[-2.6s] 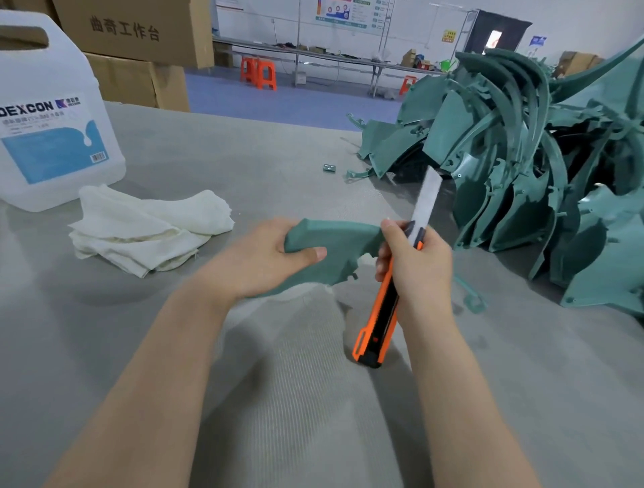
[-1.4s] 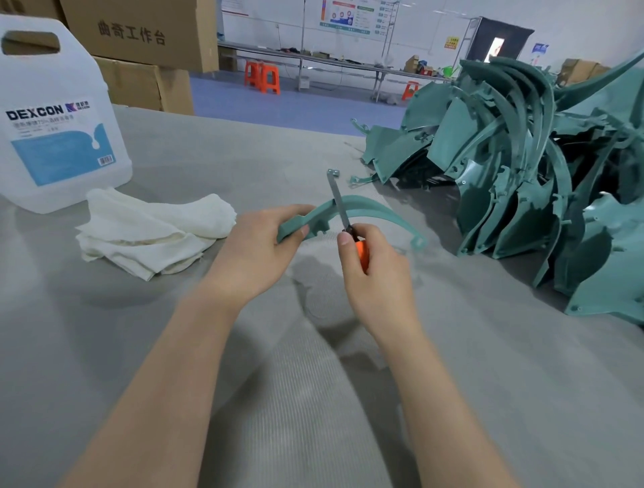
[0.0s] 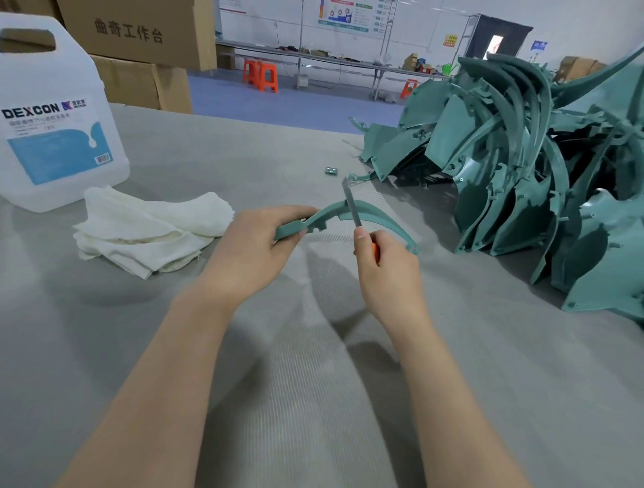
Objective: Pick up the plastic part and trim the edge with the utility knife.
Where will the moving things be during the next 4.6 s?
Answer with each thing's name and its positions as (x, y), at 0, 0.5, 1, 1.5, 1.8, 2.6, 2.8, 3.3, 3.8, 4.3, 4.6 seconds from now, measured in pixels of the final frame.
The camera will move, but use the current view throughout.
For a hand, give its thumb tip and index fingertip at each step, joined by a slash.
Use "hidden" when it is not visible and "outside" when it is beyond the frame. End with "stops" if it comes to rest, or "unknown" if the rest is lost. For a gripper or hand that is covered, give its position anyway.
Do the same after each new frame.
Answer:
curved green plastic part: (337, 211) (334, 209) (336, 212) (344, 227) (354, 240) (330, 197) (327, 201) (336, 197) (356, 215) (336, 204) (305, 192)
orange utility knife: (375, 252) (371, 251) (376, 254) (407, 247) (406, 257) (384, 268) (380, 269) (401, 272) (426, 259) (407, 259) (391, 264)
left hand: (303, 226)/(325, 215) (301, 224)/(321, 212) (303, 226)/(323, 214) (321, 234)/(338, 233) (337, 244)/(356, 242) (293, 222)/(318, 199) (286, 225)/(313, 193) (287, 226)/(319, 194) (313, 237)/(304, 169) (342, 213)/(345, 206) (310, 196)/(306, 191)
right hand: (360, 225)/(359, 261) (352, 224)/(349, 255) (357, 226)/(354, 257) (376, 206)/(381, 212) (385, 213)/(386, 225) (356, 222)/(357, 248) (351, 228)/(349, 256) (379, 220)/(374, 251) (407, 227)/(427, 245) (393, 209)/(386, 229) (374, 209)/(364, 247)

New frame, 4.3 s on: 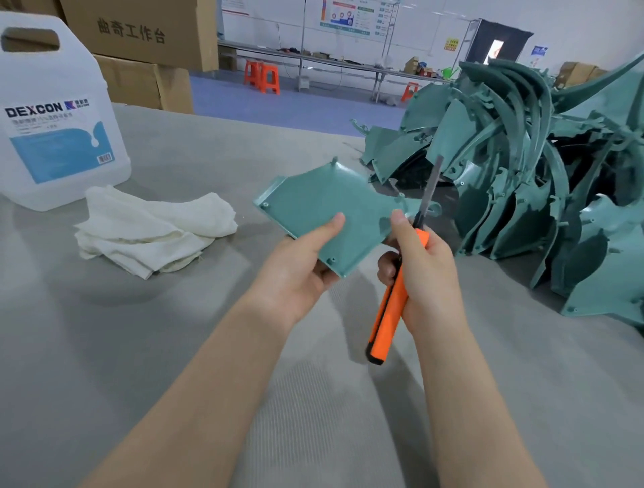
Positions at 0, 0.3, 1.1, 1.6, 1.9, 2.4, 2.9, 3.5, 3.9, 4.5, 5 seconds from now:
curved green plastic part: (337, 206) (306, 194) (313, 210) (319, 212) (318, 210) (304, 208) (315, 209) (322, 209) (316, 206) (312, 197) (319, 201)
orange utility knife: (408, 262) (391, 267) (376, 258) (413, 248) (396, 250) (366, 264) (394, 253) (428, 250) (391, 262) (413, 268) (402, 257)
left hand: (344, 215)/(347, 208) (311, 197)/(308, 193) (306, 223)/(309, 218) (305, 229)/(307, 222) (304, 227)/(308, 220) (297, 222)/(302, 218) (303, 225)/(307, 220) (301, 231)/(309, 231) (315, 216)/(301, 197) (315, 208)/(277, 189) (322, 209)/(284, 195)
right hand: (394, 211)/(387, 232) (376, 211)/(365, 249) (344, 234)/(354, 260) (395, 216)/(400, 257) (373, 219)/(371, 252) (330, 245)/(359, 278) (365, 223)/(391, 265) (408, 206)/(409, 226) (360, 215)/(362, 232) (397, 211)/(390, 232) (377, 222)/(374, 240)

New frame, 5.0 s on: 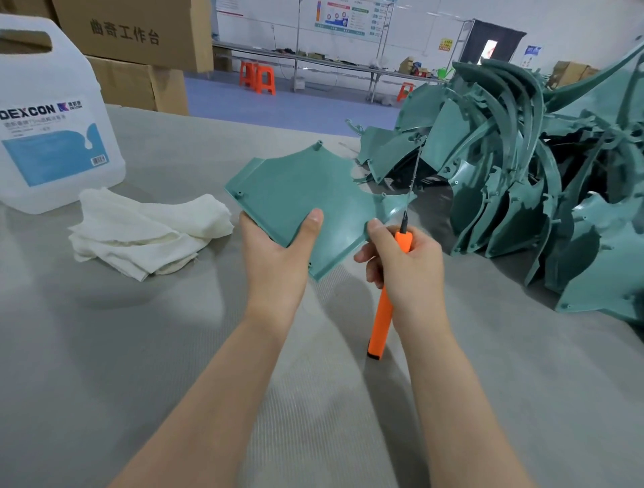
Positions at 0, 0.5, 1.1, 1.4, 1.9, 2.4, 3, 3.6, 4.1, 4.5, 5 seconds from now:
curved green plastic part: (314, 201) (305, 199) (291, 203) (279, 205) (290, 200) (292, 198) (295, 196) (318, 203) (309, 203) (306, 206) (303, 206)
orange utility knife: (397, 257) (397, 253) (414, 265) (406, 264) (387, 259) (410, 259) (361, 259) (387, 248) (380, 251) (370, 256) (370, 255)
left hand: (318, 210)/(280, 196) (307, 207)/(269, 195) (293, 209)/(259, 199) (281, 209)/(251, 203) (292, 207)/(259, 195) (297, 205)/(261, 192) (286, 205)/(284, 197) (306, 214)/(302, 211) (297, 215)/(295, 212) stops
right hand: (372, 222)/(369, 239) (369, 235)/(363, 240) (396, 223)/(390, 243) (387, 247)/(387, 224) (353, 219)/(351, 230) (387, 224)/(389, 240) (328, 234)/(354, 268) (362, 217)/(381, 261) (350, 223)/(353, 252) (337, 233)/(346, 261) (341, 232)/(349, 260)

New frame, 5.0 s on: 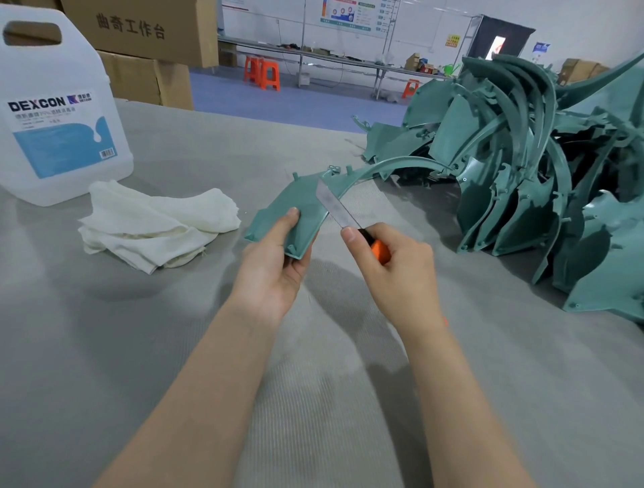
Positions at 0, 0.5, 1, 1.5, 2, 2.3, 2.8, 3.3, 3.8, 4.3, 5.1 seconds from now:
curved green plastic part: (312, 201) (316, 207) (315, 210) (310, 206) (319, 192) (330, 198) (334, 206) (430, 322) (343, 337) (288, 286) (225, 243)
orange utility knife: (378, 251) (391, 246) (441, 254) (406, 258) (403, 251) (426, 251) (443, 259) (497, 227) (400, 268) (410, 237) (393, 240)
left hand: (302, 211)/(299, 210) (306, 214)/(302, 212) (304, 209)/(295, 194) (304, 205)/(284, 189) (325, 200)/(288, 179) (333, 205)/(299, 184) (314, 210)/(315, 201) (318, 224)/(299, 224) (368, 278)/(393, 257) (295, 195)/(329, 216) (225, 133)/(283, 158)
right hand: (350, 227)/(357, 255) (367, 217)/(367, 247) (424, 195)/(445, 195) (358, 225)/(375, 210) (366, 216)/(393, 198) (403, 212)/(430, 198) (447, 201)/(435, 206) (483, 192)/(470, 210) (370, 219)/(375, 235) (390, 213)/(393, 203) (393, 199)/(378, 212)

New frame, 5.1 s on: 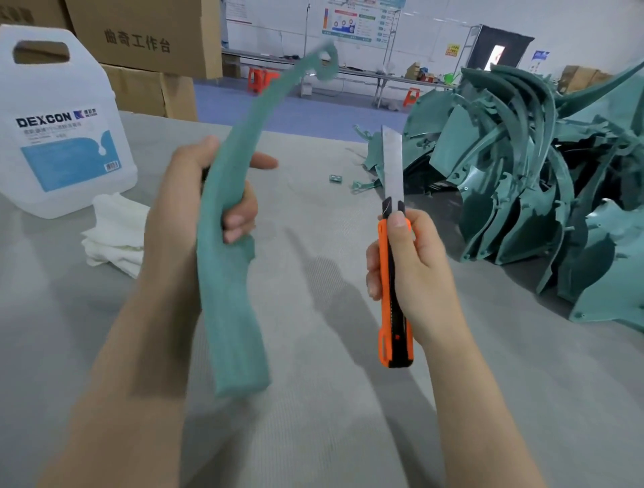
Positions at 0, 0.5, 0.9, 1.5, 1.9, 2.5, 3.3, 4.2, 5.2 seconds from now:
curved green plastic part: (225, 257) (252, 301) (253, 302) (257, 310) (261, 312) (267, 313) (263, 311) (260, 307) (266, 311)
orange utility knife: (394, 252) (401, 289) (402, 298) (406, 294) (391, 296) (372, 299) (379, 297) (351, 309) (347, 318)
left hand: (226, 149)/(283, 172) (287, 223)/(312, 259) (292, 231)/(321, 258) (292, 213)/(332, 247) (302, 217)/(333, 252) (296, 226)/(321, 258) (291, 223)/(320, 257) (272, 221)/(297, 247) (250, 256)/(233, 235)
right hand: (394, 211)/(379, 224) (388, 236)/(378, 264) (390, 243)/(378, 275) (392, 237)/(378, 271) (371, 241)/(361, 277) (346, 244)/(342, 284) (358, 242)/(351, 279) (324, 262)/(327, 304) (321, 281)/(323, 317)

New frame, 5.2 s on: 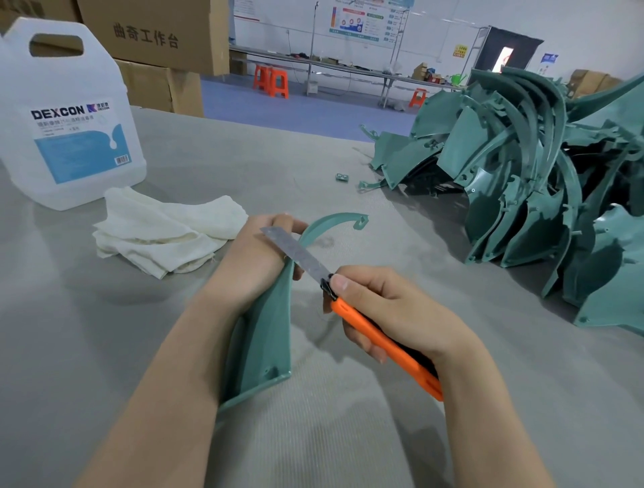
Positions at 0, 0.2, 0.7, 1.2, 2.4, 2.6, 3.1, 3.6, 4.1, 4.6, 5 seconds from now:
curved green plastic part: (272, 307) (269, 305) (261, 297) (315, 295) (364, 298) (363, 298) (364, 262) (328, 253) (323, 207) (326, 222) (323, 228)
orange utility knife: (354, 315) (347, 321) (414, 279) (426, 337) (438, 376) (441, 385) (441, 385) (412, 331) (380, 258) (374, 268) (358, 272)
right hand: (330, 278)/(330, 314) (323, 286)/(328, 326) (404, 227)/(382, 257) (404, 255)/(413, 257) (373, 248)/(384, 274) (373, 246)/(382, 271) (406, 224)/(390, 250) (390, 321)/(414, 301) (359, 243)/(368, 221) (353, 257)/(361, 213) (332, 266)/(336, 219)

